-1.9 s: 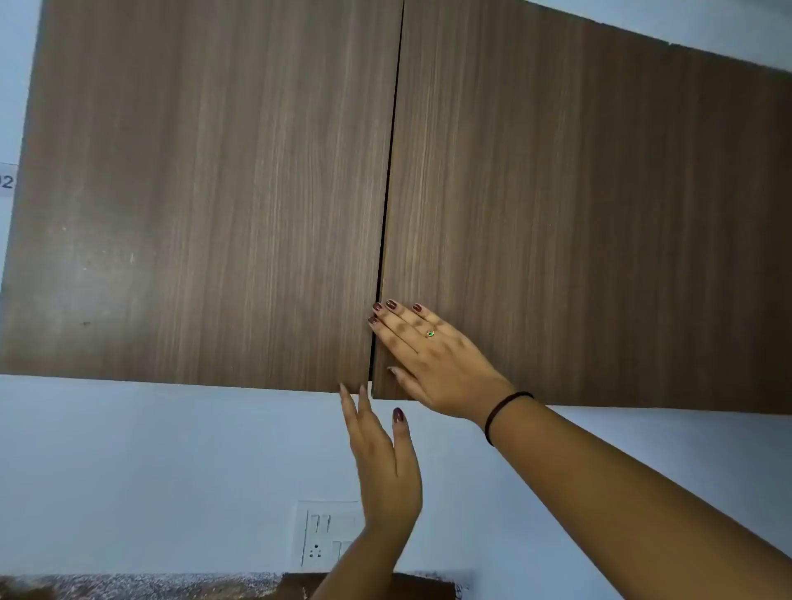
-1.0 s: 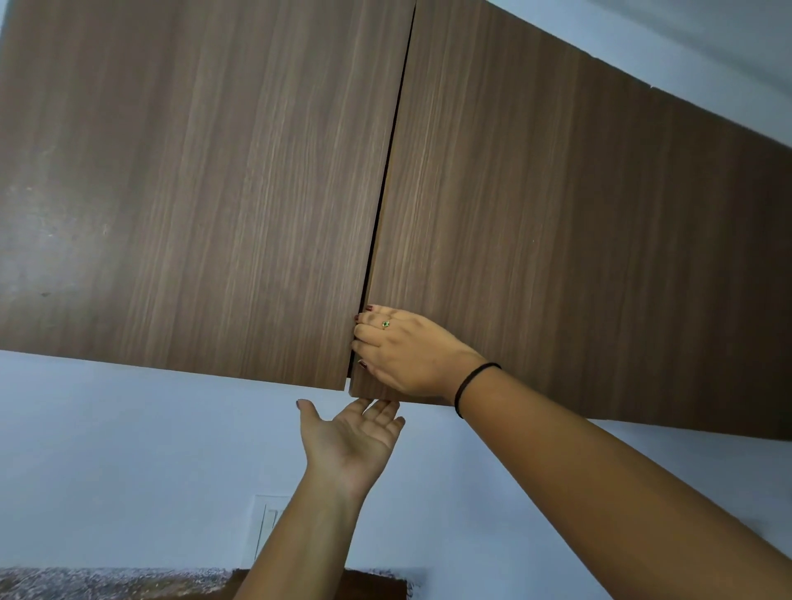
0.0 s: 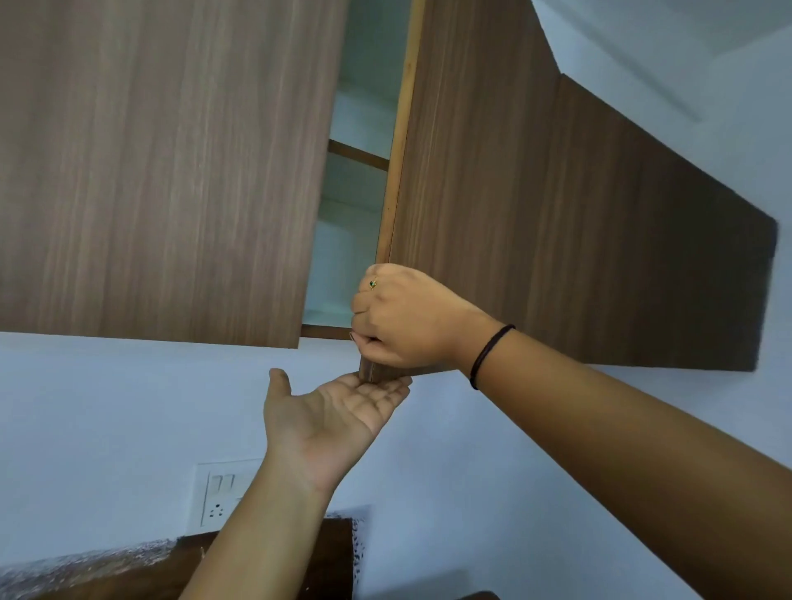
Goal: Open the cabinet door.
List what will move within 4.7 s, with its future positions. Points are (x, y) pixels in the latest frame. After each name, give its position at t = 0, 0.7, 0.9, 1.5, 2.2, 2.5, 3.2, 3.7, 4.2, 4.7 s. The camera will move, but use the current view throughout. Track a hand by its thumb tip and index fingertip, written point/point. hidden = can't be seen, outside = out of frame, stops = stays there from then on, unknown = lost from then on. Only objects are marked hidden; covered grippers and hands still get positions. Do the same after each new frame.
wood-grain cabinet door: (468, 167) (547, 165) (574, 159) (669, 152) (686, 181) (685, 183) (676, 184) (664, 202) stops
left hand: (290, 352)/(389, 380) (407, 368)/(502, 413) (454, 372)/(554, 409) (608, 396)/(686, 446) (706, 393)/(787, 455) (730, 390)/outside (735, 389)/outside (728, 402)/(781, 445) (581, 382)/(624, 411) (408, 314)/(425, 323)
right hand: (356, 319)/(385, 331) (484, 343)/(507, 355) (536, 355)/(547, 365) (713, 402)/(714, 407) outside/(781, 393) outside outside outside (768, 446)/(713, 398) (548, 393)/(522, 349)

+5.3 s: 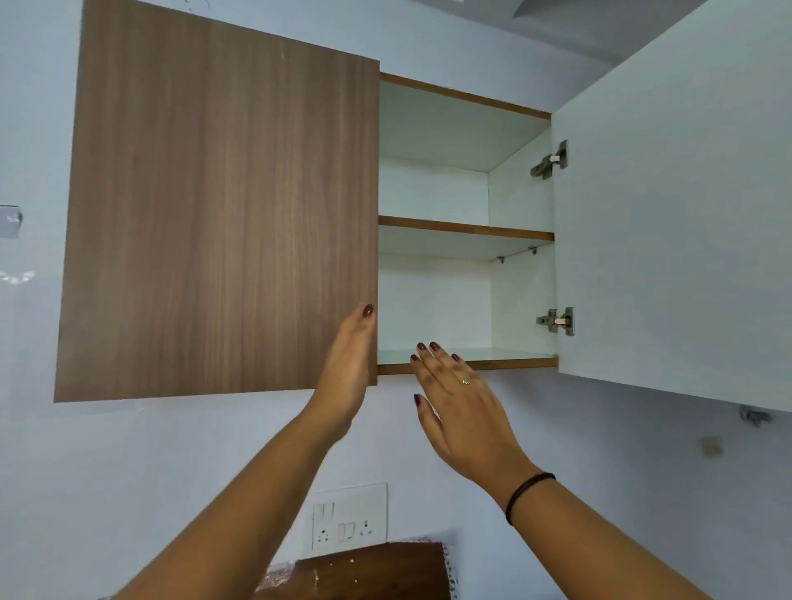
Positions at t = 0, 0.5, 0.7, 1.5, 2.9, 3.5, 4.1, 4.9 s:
wood-grain cabinet door: (229, 213) (229, 213) (229, 213) (266, 214) (255, 171) (156, 134) outside outside
left hand: (371, 312)/(364, 302) (400, 341)/(397, 302) (395, 351)/(403, 314) (384, 347)/(388, 321) (376, 388)/(350, 341) (273, 413)/(224, 360) outside outside
right hand: (421, 394)/(416, 357) (386, 387)/(396, 361) (385, 388)/(395, 368) (357, 400)/(362, 385) (326, 432)/(338, 443) (244, 457)/(215, 418) outside unknown

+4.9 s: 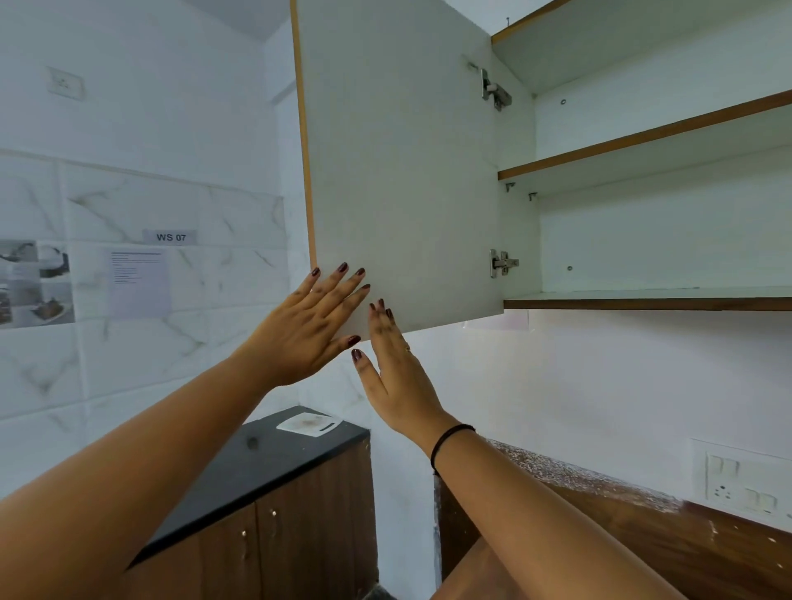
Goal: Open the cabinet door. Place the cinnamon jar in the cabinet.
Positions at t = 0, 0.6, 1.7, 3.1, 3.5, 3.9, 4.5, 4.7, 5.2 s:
wood-grain cabinet door: (402, 155) (418, 163) (418, 163) hidden hidden hidden hidden hidden hidden
left hand: (357, 334)/(362, 283) (343, 341)/(344, 293) (551, 436)/(515, 395) outside outside outside outside outside outside
right hand: (354, 350)/(372, 304) (349, 360)/(363, 313) (571, 439)/(569, 394) outside/(627, 597) outside outside outside outside outside

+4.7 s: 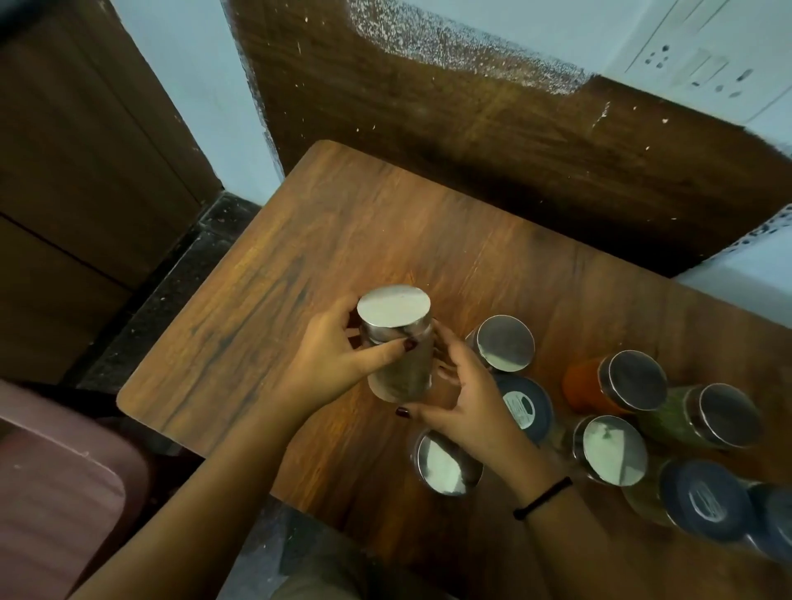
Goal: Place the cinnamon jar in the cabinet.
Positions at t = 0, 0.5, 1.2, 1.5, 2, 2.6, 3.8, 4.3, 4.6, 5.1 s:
cinnamon jar with silver lid: (397, 344) (433, 350) (489, 331) (491, 337) (490, 332) (501, 338) (481, 332) (512, 323) (587, 301) outside
left hand: (406, 345)/(383, 304) (476, 357)/(430, 296) (435, 304)/(480, 311) (441, 306)/(523, 330) (449, 307)/(479, 345) (498, 343)/(468, 338) (430, 306)/(493, 319) (463, 309)/(527, 327) (549, 325)/(554, 255) outside
right hand: (398, 405)/(428, 318) (404, 405)/(464, 319) (508, 424)/(518, 337) (524, 439)/(530, 344) (555, 418)/(560, 320) (503, 417)/(537, 341) (509, 434)/(537, 321) (525, 435)/(568, 327) (625, 438)/(667, 310) outside

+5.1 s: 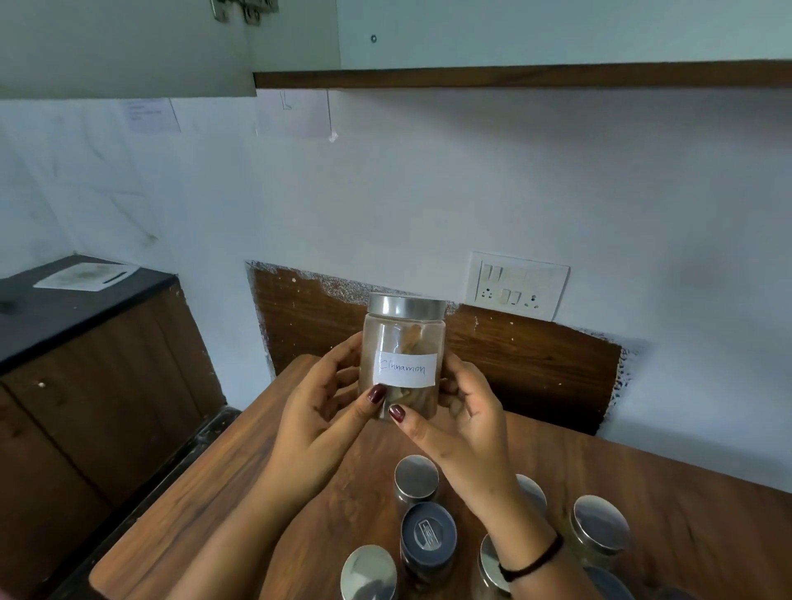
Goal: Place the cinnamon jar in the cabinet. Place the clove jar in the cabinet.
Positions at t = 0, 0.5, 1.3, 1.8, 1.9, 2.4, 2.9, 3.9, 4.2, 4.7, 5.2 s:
cinnamon jar with silver lid: (402, 358) (393, 264) (344, 98) (327, 21) (330, 22) (331, 41) (327, 43) (312, 38) (309, 45) stops
left hand: (382, 392)/(362, 335) (355, 288)/(339, 230) (275, 93)/(264, 43) (272, 27)/outside (278, 31)/outside (290, 38)/outside (292, 51)/(280, 18) (285, 50)/(271, 20) (265, 12)/(278, 4) (300, 124)/(324, 125) (306, 266)/(333, 271)
right hand: (398, 403)/(425, 348) (376, 303)/(408, 240) (296, 121)/(335, 45) (273, 28)/outside (279, 28)/outside (301, 47)/(321, 13) (310, 49)/(340, 16) (307, 29)/(316, 24) (306, 22)/(302, 34) (333, 119)/(327, 128) (350, 268)/(345, 279)

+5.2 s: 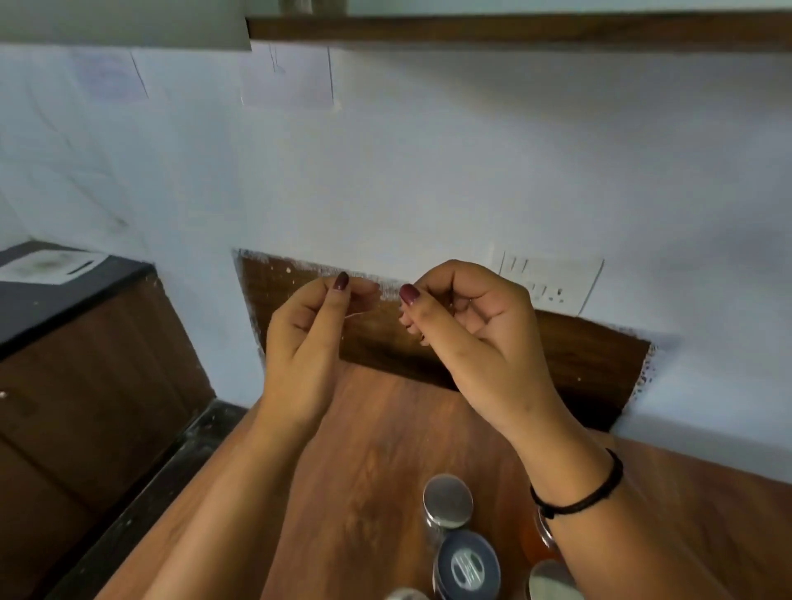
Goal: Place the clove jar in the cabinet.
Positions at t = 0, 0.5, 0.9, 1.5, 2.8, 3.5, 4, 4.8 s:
clove jar with silver lid: (406, 595) (406, 595) (406, 595) outside (455, 536) (487, 524) (563, 509) (650, 485)
left hand: (339, 281)/(371, 284) (355, 436)/(380, 435) (388, 545)/(397, 552) outside/(385, 582) (425, 523)/(402, 476) (457, 530)/(446, 506) (503, 489)/(495, 459) (606, 473)/(577, 410)
right hand: (409, 290)/(403, 306) (423, 453)/(417, 460) (413, 550)/(408, 555) (414, 594)/(411, 553) (451, 538)/(449, 487) (496, 505)/(491, 483) (582, 524)/(521, 470) (638, 494)/(625, 440)

